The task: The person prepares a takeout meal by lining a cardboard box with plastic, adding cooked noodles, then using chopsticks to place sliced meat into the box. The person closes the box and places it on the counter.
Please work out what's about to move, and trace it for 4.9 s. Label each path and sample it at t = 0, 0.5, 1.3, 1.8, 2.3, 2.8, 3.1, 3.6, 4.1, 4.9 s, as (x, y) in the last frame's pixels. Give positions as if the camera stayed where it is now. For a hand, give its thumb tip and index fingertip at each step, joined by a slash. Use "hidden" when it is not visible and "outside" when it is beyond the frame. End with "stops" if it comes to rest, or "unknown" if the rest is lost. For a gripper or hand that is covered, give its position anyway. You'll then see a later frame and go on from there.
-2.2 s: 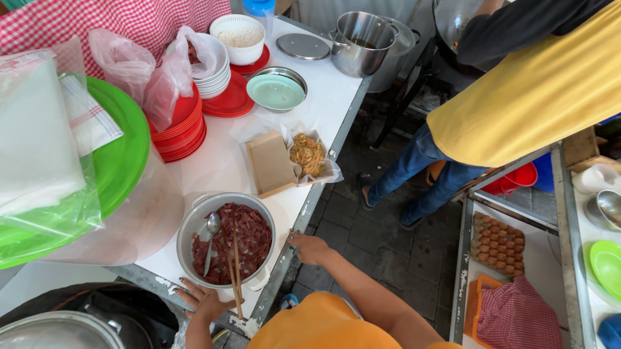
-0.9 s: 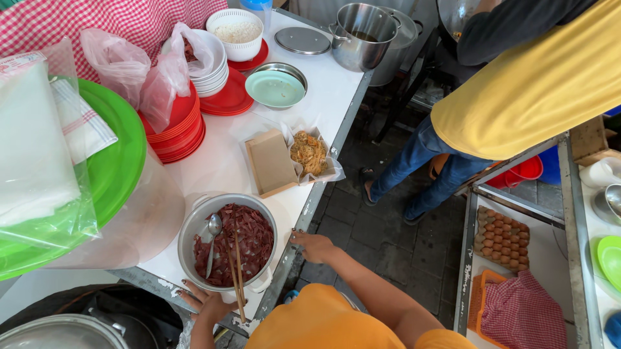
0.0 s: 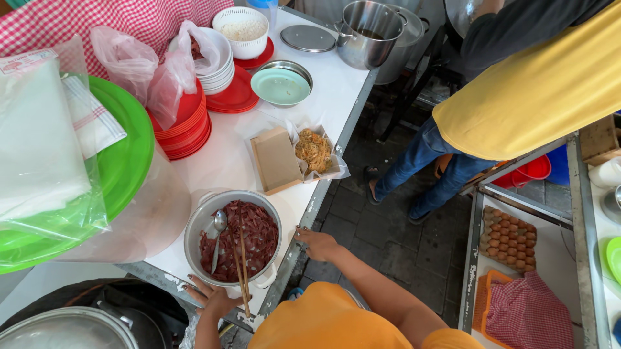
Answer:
wooden chopsticks: (242, 272) (242, 272) (242, 272) (242, 272) (242, 272) (242, 272) (242, 272) (242, 272) (231, 262) (237, 202)
left hand: (253, 297)/(218, 280) (253, 297)/(219, 282) (253, 298)/(216, 274) (253, 296)/(214, 267) (254, 296)/(212, 269) (253, 293)/(213, 273) (252, 293)/(211, 276) (254, 290)/(221, 280) (253, 293)/(205, 268) (255, 296)/(208, 271)
right hand: (312, 251)/(296, 237) (310, 250)/(295, 236) (308, 259)/(293, 232) (304, 253)/(292, 231) (304, 249)/(292, 230) (308, 248)/(294, 230) (309, 245)/(293, 228) (308, 237)/(296, 223) (241, 259)/(229, 261) (256, 200)/(254, 194)

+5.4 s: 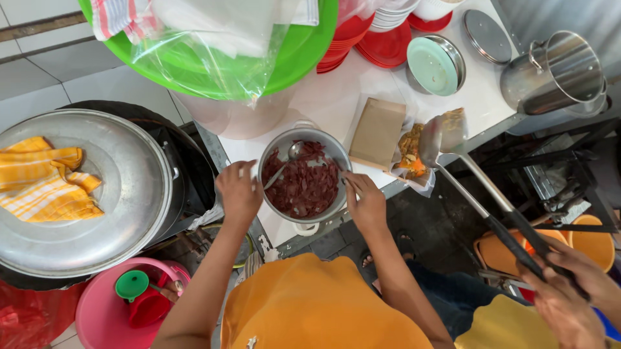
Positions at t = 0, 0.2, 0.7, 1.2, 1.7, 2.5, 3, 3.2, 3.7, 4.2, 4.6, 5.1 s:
wooden chopsticks: (342, 173) (323, 198) (375, 202) (345, 196) (353, 200) (364, 205) (357, 206) (356, 207) (361, 207) (368, 208) stops
metal spoon: (290, 158) (292, 149) (291, 155) (287, 161) (296, 160) (308, 172) (298, 174) (296, 173) (299, 173) (306, 174) stops
left hand: (255, 183)/(255, 165) (283, 172)/(282, 167) (278, 160)/(277, 158) (286, 159)/(287, 152) (297, 160)/(299, 149) (310, 171)/(313, 158) (299, 172)/(302, 160) (298, 172)/(300, 160) (300, 173)/(303, 161) (306, 173)/(309, 162) stops
right hand: (345, 186)/(342, 177) (319, 203)/(316, 195) (380, 203)/(376, 191) (351, 197)/(346, 193) (353, 200)/(348, 195) (362, 206)/(358, 199) (353, 205)/(349, 198) (353, 206)/(349, 199) (356, 206)/(352, 198) (361, 207)/(357, 200) stops

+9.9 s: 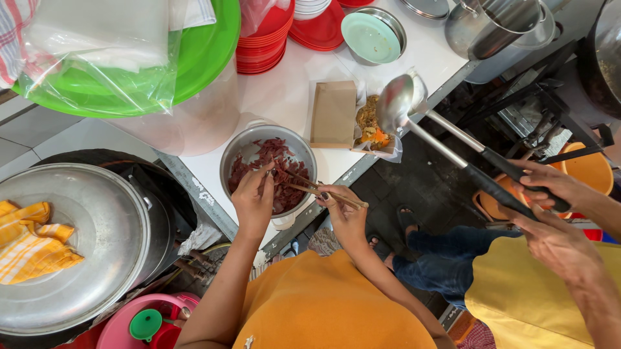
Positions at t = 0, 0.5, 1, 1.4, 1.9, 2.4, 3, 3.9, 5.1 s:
wooden chopsticks: (325, 192) (326, 192) (340, 185) (384, 163) (413, 137) (409, 137) (403, 142) (312, 188) (315, 192)
metal spoon: (267, 176) (268, 176) (284, 162) (335, 135) (374, 117) (372, 120) (373, 122) (247, 187) (234, 182)
portion of sliced red meat: hidden (280, 170) (291, 156) (336, 139) (373, 132) (370, 140) (371, 148) stops
left hand: (270, 175)/(270, 163) (271, 176)/(272, 163) (286, 165)/(288, 152) (336, 138)/(339, 125) (373, 116)/(376, 108) (370, 115)/(375, 108) (370, 120)/(377, 113) (249, 185)/(248, 181) (238, 180)/(237, 172)
right hand: (326, 195)/(321, 189) (327, 195)/(322, 189) (340, 189)/(336, 182) (386, 167)/(383, 161) (413, 137)/(410, 134) (413, 140)/(411, 134) (408, 146)/(408, 139) (317, 191)/(309, 184) (325, 192)/(321, 188)

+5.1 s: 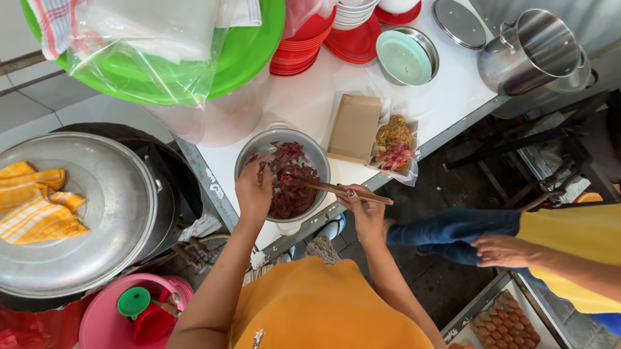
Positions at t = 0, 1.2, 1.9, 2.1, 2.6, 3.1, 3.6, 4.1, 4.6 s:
wooden chopsticks: (340, 190) (354, 195) (456, 171) (400, 176) (333, 188) (356, 180) (424, 167) (439, 161) (352, 189)
left hand: (266, 167)/(267, 160) (258, 176)/(256, 172) (251, 176)/(250, 171) stops
right hand: (350, 191)/(345, 187) (365, 195)/(360, 192) (474, 177)/(470, 173) (414, 179)/(411, 174) (331, 188)/(326, 181) (366, 179)/(363, 175) (451, 177)/(447, 175) (453, 164)/(454, 158) (357, 192)/(352, 183)

